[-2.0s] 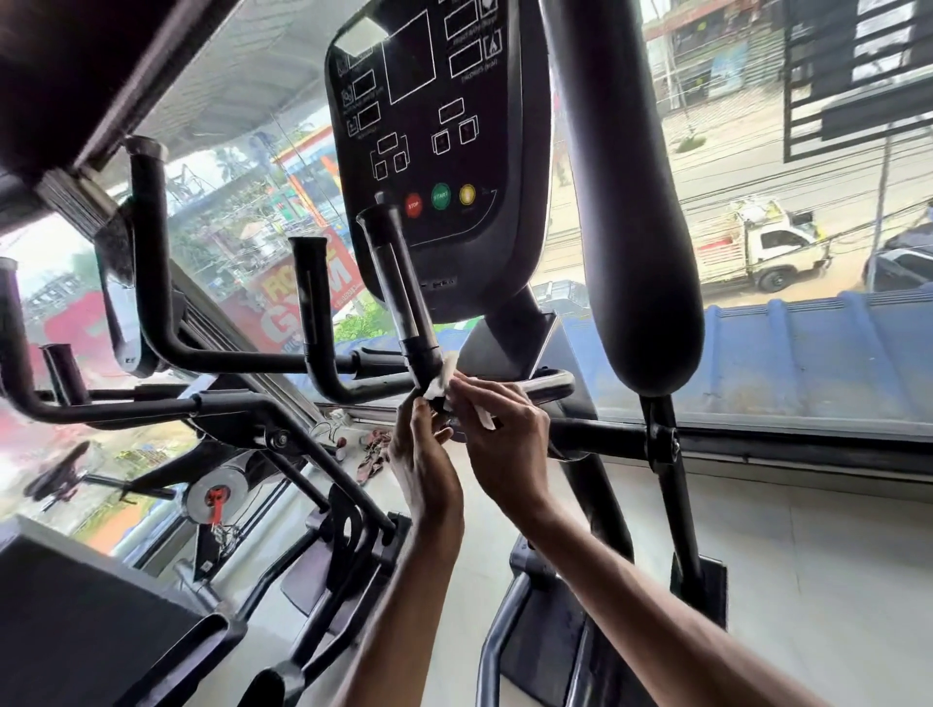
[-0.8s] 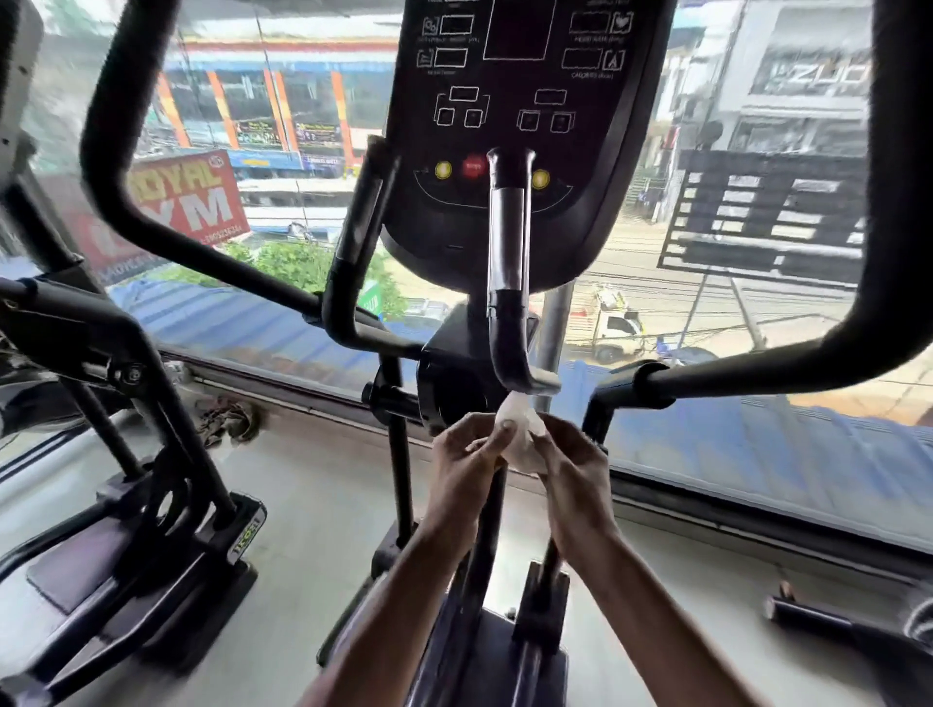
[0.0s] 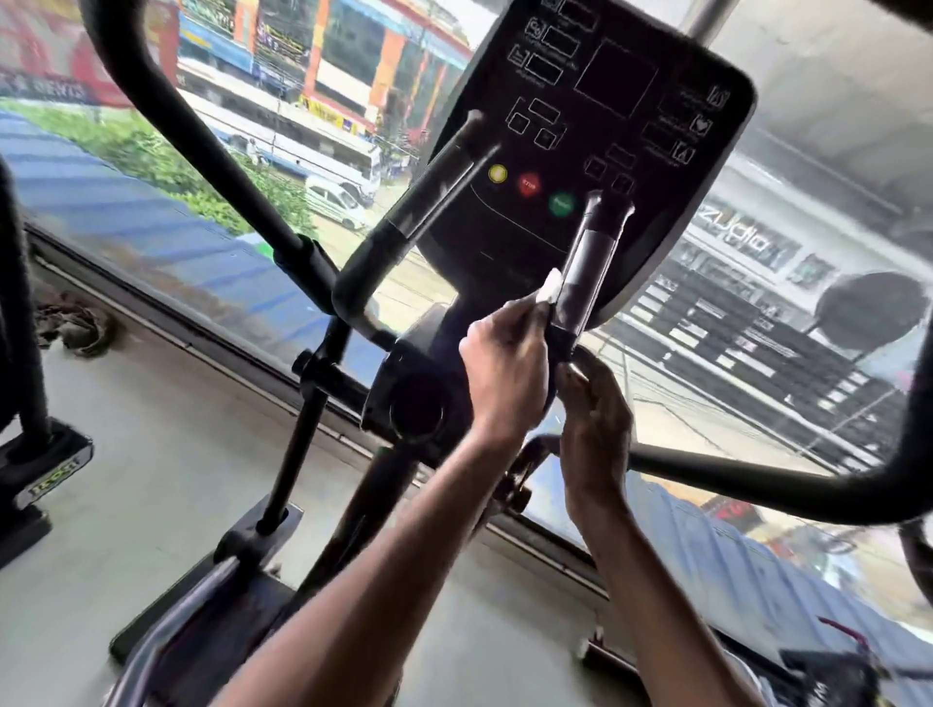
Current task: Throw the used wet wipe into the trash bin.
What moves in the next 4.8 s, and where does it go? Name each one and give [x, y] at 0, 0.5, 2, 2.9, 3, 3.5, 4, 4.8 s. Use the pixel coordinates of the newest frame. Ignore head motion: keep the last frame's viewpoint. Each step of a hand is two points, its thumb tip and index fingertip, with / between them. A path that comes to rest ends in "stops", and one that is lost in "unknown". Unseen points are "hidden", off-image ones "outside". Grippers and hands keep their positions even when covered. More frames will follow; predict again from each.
white wet wipe: [548, 287] [580, 233] [520, 401] [505, 401] [509, 398] [510, 390] [501, 402] [502, 406]
left hand: [535, 308]/[548, 302] [560, 267]/[564, 254] [495, 428]/[498, 411] [494, 424]/[500, 413] [495, 425]/[502, 413] [503, 412]/[514, 407] [498, 424]/[508, 405] [508, 438]/[513, 420]
right hand: [561, 367]/[562, 344] [562, 367]/[560, 345] [534, 407]/[531, 395] [536, 406]/[529, 404] [537, 407]/[528, 405] [535, 409]/[529, 408] [539, 408]/[532, 401] [535, 409]/[524, 399]

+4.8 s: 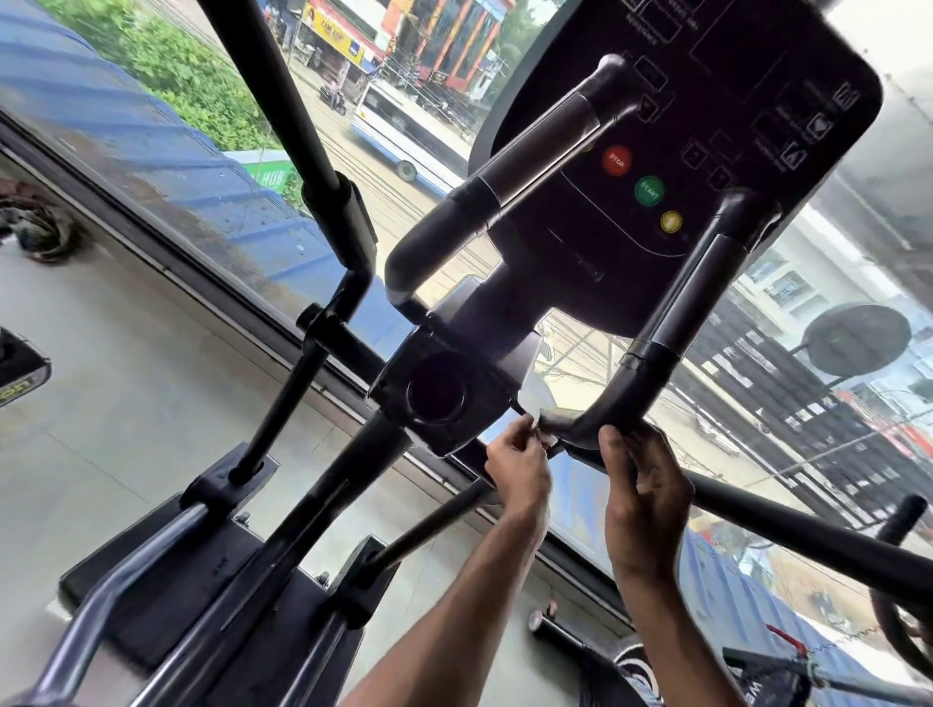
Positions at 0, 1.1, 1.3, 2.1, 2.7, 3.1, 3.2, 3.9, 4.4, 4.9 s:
white wet wipe: [536, 404] [552, 409] [572, 409] [505, 535] outside hidden hidden hidden hidden hidden
left hand: [537, 439]/[546, 421] [539, 436]/[550, 413] [546, 446]/[559, 427] [477, 557]/[503, 547] outside unknown
right hand: [613, 432]/[602, 419] [612, 430]/[602, 418] [615, 430]/[608, 421] [511, 529]/[511, 506] outside unknown

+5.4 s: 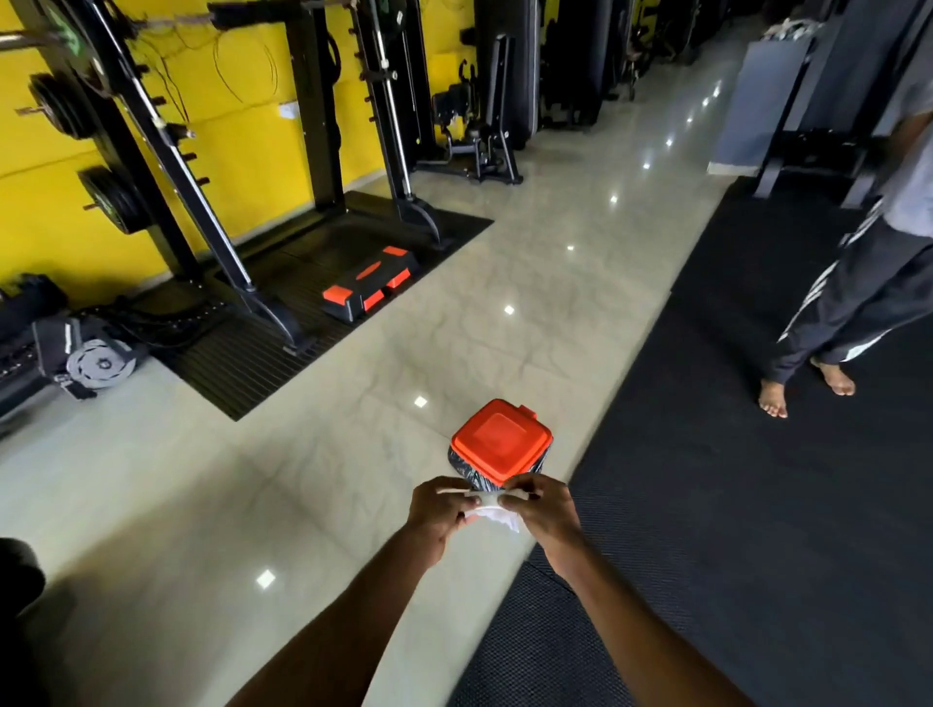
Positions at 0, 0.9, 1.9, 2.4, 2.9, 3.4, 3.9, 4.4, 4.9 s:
white wet wipe: [493, 509] [458, 446] [486, 434] [490, 434] hidden hidden hidden hidden hidden
red trash bin lid: [501, 439] [498, 430] [504, 389] [504, 386] [498, 428] [484, 404] [484, 404] hidden hidden
left hand: [480, 512]/[476, 494] [443, 450]/[448, 440] [473, 434]/[476, 428] [474, 431]/[474, 431] [456, 453]/[459, 454] [442, 412]/[446, 410] [303, 363]/[304, 359] outside unknown
right hand: [500, 509]/[503, 496] [477, 469]/[484, 453] [506, 406]/[511, 399] [504, 403]/[511, 397] [483, 470]/[485, 453] [459, 404]/[470, 403] [341, 343]/[341, 343] [17, 599]/outside unknown

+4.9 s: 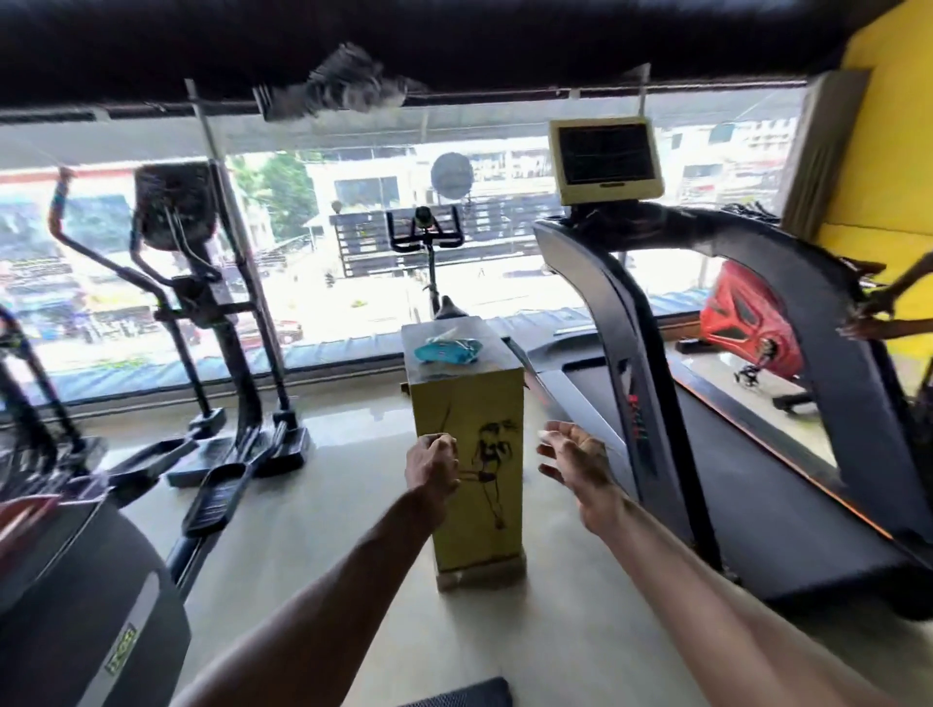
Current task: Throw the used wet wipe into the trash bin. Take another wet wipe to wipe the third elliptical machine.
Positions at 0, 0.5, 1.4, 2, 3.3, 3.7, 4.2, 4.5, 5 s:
white wet wipe: hidden hidden [446, 335] [450, 332] [345, 327] [174, 424] outside outside outside
left hand: [446, 441]/[456, 437] [444, 345]/[450, 344] [440, 333]/[437, 332] [435, 333]/[435, 334] [346, 320]/[351, 329] [165, 417]/[170, 427] outside outside outside
right hand: [540, 432]/[538, 427] [495, 335]/[494, 332] [454, 335]/[449, 333] [455, 328]/[453, 330] [351, 333]/[355, 335] [174, 423]/[187, 428] outside outside outside

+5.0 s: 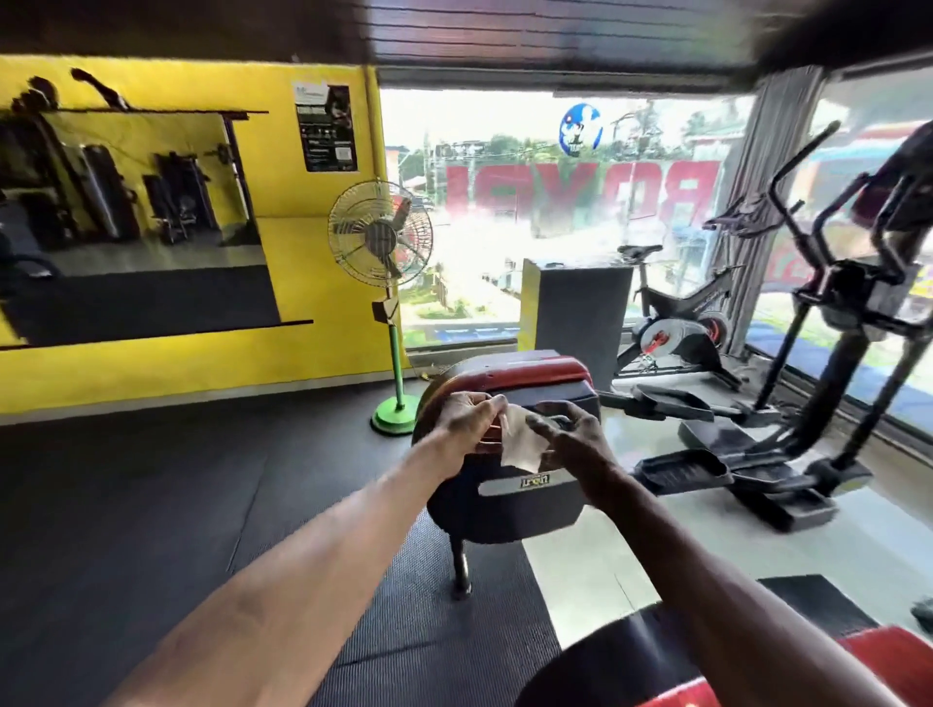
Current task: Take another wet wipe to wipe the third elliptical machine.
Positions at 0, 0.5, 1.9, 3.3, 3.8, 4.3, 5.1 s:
white wet wipe: [522, 437] [580, 334] [866, 218] outside outside outside outside
left hand: [505, 396]/[506, 406] [578, 325]/[575, 324] [864, 211]/[863, 211] outside outside outside outside
right hand: [528, 410]/[528, 411] [589, 333]/[595, 331] [884, 209]/[887, 218] outside outside outside outside

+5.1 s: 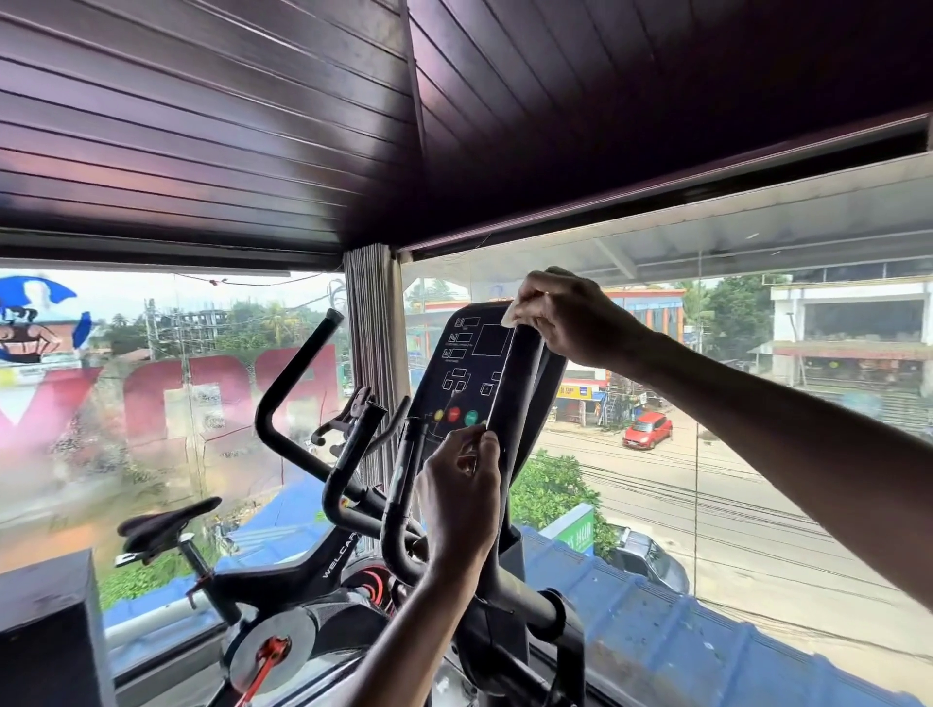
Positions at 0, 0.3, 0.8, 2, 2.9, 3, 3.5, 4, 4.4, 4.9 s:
white wet wipe: [512, 313] [518, 298] [516, 312] [497, 358] [491, 388] [475, 443] [477, 432] [478, 460] [517, 316] [529, 294]
left hand: [488, 429]/[497, 427] [488, 432]/[497, 427] [480, 453]/[491, 441] [468, 472]/[483, 470] [460, 502]/[484, 504] [457, 505]/[485, 505] [451, 515]/[473, 506] [453, 510]/[474, 499] [467, 497]/[477, 493] [469, 493]/[485, 486]
right hand: [528, 317]/[516, 309] [534, 315]/[521, 306] [531, 321]/[519, 310] [513, 366]/[500, 365] [515, 404]/[491, 401] [500, 444]/[474, 449] [507, 424]/[475, 430] [499, 462]/[479, 454] [550, 320]/[524, 309] [549, 309]/[532, 295]

